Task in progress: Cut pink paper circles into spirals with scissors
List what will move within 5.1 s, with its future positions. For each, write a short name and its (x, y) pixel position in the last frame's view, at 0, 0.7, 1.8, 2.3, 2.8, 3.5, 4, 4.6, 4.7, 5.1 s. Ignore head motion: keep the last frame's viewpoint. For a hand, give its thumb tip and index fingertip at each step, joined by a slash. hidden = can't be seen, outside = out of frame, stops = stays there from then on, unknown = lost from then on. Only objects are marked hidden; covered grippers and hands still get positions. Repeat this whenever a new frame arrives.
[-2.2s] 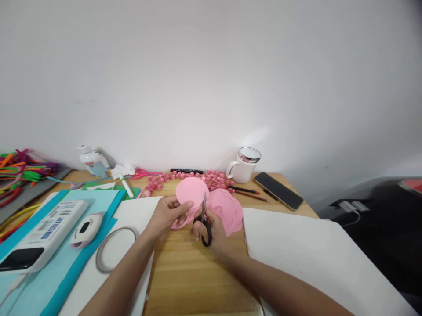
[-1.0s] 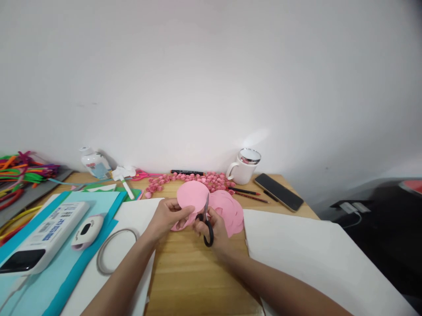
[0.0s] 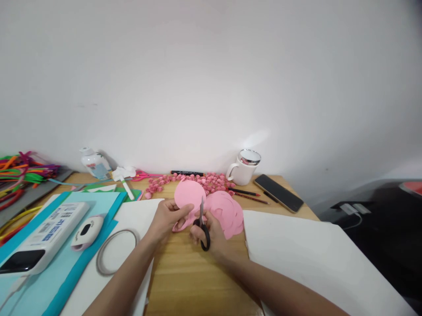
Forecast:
right hand: (190, 225)/(196, 220) (191, 225)/(196, 214) (190, 225)/(199, 214) stops

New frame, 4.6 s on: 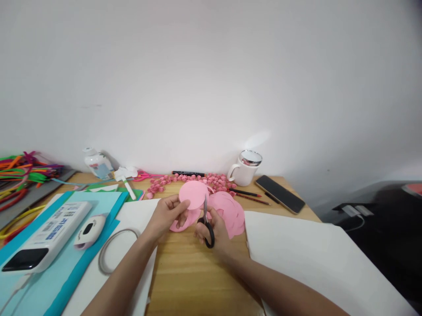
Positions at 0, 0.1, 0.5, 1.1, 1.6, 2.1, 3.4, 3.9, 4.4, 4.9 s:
left hand: (193, 202)/(188, 212) (194, 201)/(189, 211) (196, 209)/(187, 219) (196, 209)/(187, 217) (195, 206)/(187, 216) (196, 207)/(188, 218) (197, 204)/(191, 215) (198, 208)/(191, 220) stops
right hand: (195, 221)/(199, 212) (194, 221)/(198, 213) (190, 225)/(200, 211) (193, 223)/(200, 212) (195, 219)/(198, 213) (191, 224)/(198, 210) (192, 224)/(194, 220) (190, 228)/(195, 223) stops

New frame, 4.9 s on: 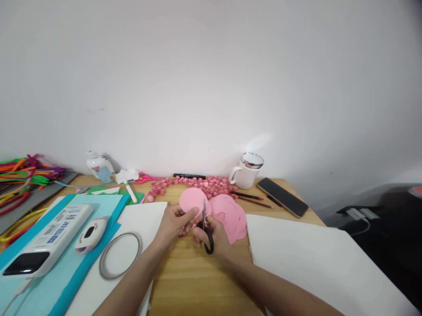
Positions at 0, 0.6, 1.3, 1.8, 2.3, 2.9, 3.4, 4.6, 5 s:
right hand: (191, 229)/(196, 227) (191, 230)/(199, 226) (192, 230)/(197, 224) (192, 230)/(199, 226) (193, 229)/(201, 226) (194, 229)/(198, 226) (193, 230)/(202, 222) (193, 229)/(197, 218) (191, 233)/(201, 222)

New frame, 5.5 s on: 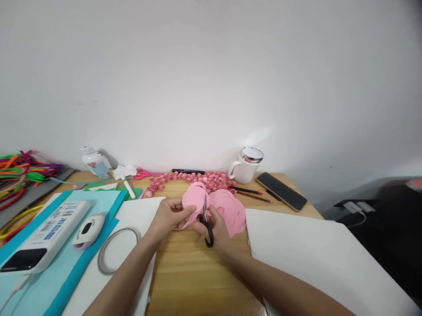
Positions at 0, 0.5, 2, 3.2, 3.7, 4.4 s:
right hand: (191, 225)/(199, 216) (191, 225)/(199, 214) (190, 226)/(197, 212) (187, 230)/(195, 208) (187, 230)/(197, 211) (191, 224)/(197, 214)

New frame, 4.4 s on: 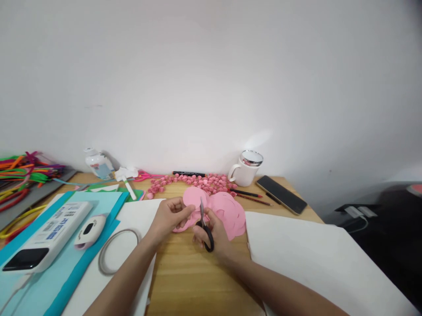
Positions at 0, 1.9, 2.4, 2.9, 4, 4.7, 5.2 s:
left hand: (196, 208)/(189, 216) (191, 196)/(196, 189) (205, 206)/(199, 215) (203, 207)/(197, 215) (198, 207)/(191, 219) (195, 204)/(190, 213) (199, 207)/(193, 219)

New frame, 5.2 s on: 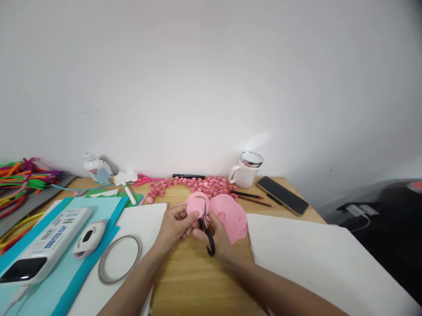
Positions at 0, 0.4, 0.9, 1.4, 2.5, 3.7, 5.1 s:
right hand: (191, 233)/(198, 219) (190, 232)/(200, 223) (195, 228)/(198, 221) (196, 228)/(194, 222) (195, 226)/(196, 219) (195, 228)/(194, 223) (191, 235)/(196, 227)

